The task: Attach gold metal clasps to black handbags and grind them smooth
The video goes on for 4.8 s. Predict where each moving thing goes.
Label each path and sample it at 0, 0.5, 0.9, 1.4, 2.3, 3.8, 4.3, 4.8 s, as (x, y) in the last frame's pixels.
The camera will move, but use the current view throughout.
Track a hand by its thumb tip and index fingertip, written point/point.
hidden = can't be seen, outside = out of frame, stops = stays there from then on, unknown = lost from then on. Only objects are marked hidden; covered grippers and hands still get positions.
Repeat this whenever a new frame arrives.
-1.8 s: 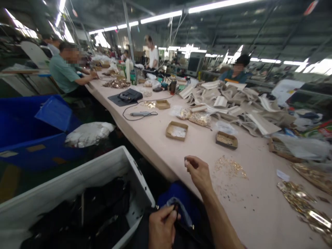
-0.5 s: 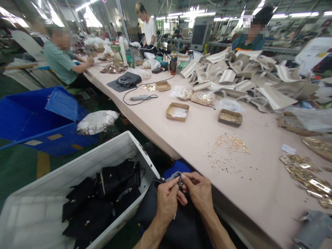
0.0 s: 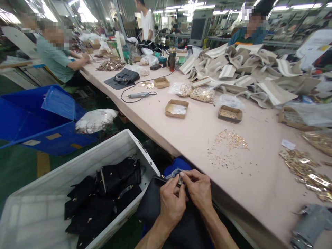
black handbag: (174, 214) (173, 213) (173, 211) (174, 211) (176, 208) hidden hidden (187, 196)
gray corded rotary tool: (311, 225) (311, 225) (311, 225) (311, 225) (311, 225) (317, 220) (326, 221) (296, 189)
left hand: (183, 183)/(182, 174) (180, 182)/(182, 173) (181, 182)/(183, 174) (180, 181)/(184, 177) (180, 180)/(182, 182) unknown
right hand: (182, 173)/(181, 174) (182, 172)/(180, 174) (182, 174)/(180, 173) (182, 176)/(180, 175) (180, 175)/(176, 177) (305, 201)/(323, 206) (308, 207)/(306, 206) (294, 178)/(294, 179)

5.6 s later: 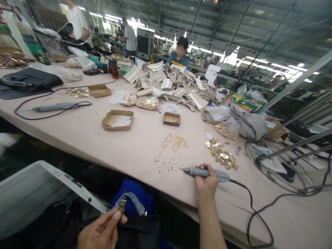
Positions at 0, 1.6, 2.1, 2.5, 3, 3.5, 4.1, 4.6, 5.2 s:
black handbag: (124, 233) (122, 237) outside outside outside outside outside outside outside
gold metal clasp: (122, 205) (121, 207) (127, 208) (126, 213) (125, 217) (124, 219) (124, 220) (125, 224) (126, 226)
gray corded rotary tool: (206, 174) (208, 176) (200, 185) (160, 202) (152, 207) (150, 214) (139, 237) outside hidden
left hand: (123, 210)/(124, 214) (122, 214)/(123, 215) (125, 214)/(129, 222) (122, 217)/(129, 227) (122, 219)/(128, 231) (122, 218)/(127, 233) (122, 219)/(127, 233) (125, 227)/(130, 232) (125, 228)/(129, 236)
right hand: (208, 164)/(209, 166) (210, 166)/(211, 168) (201, 170)/(203, 171) (169, 175)/(170, 178) (162, 178)/(164, 180) (162, 181)/(164, 183) (157, 189)/(163, 189) (132, 203)/(136, 207) (119, 224)/(125, 225)

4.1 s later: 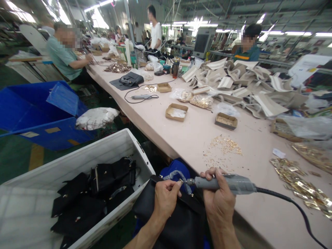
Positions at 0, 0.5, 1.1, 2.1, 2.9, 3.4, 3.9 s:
black handbag: (170, 212) (170, 214) (170, 215) (176, 199) (179, 196) stops
gold metal clasp: (181, 182) (181, 185) (181, 187) (179, 174) stops
gray corded rotary tool: (222, 184) (215, 182) (218, 183) (274, 196) (264, 190) stops
left hand: (180, 181)/(182, 192) (182, 187)/(184, 193) (181, 188)/(183, 195) (180, 182)/(178, 173) (183, 178)/(180, 177) stops
right hand: (217, 171)/(221, 174) (200, 169)/(200, 174) (197, 175)/(199, 178) (275, 184)/(279, 188) (268, 181)/(268, 183) (270, 183)/(270, 185) (270, 183)/(270, 185)

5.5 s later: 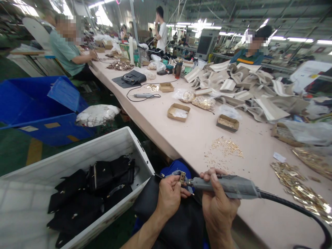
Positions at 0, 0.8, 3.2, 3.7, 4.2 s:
black handbag: (170, 211) (170, 211) outside hidden hidden
gray corded rotary tool: (223, 186) (207, 184) (291, 224) (291, 224) hidden
left hand: (183, 179)/(185, 179) (183, 182)/(188, 184) outside (216, 219)/(209, 210) (127, 184)/(127, 183)
right hand: (213, 175)/(218, 172) (189, 173)/(191, 173) unknown

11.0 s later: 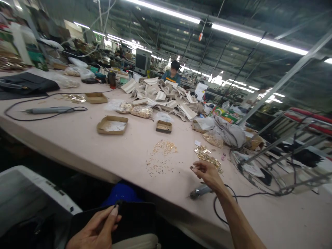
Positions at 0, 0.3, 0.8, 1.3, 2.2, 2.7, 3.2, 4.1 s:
black handbag: (117, 228) outside outside outside outside outside outside outside
gold metal clasp: (192, 168) (150, 202) (114, 221) (114, 228) (111, 247) outside (121, 242) (122, 246)
left hand: (121, 207)/(116, 205) (121, 216)/(122, 211) (117, 224)/(120, 216) (114, 229)/(120, 224) (114, 225)/(115, 243) (121, 230)/(114, 248) (124, 229)/(121, 244) (128, 234)/outside
right hand: (193, 170)/(193, 168) (156, 199)/(152, 199) (120, 212)/(112, 217) (115, 215)/(109, 214) (110, 233)/(111, 236) (117, 233)/(122, 234) (118, 246)/outside outside

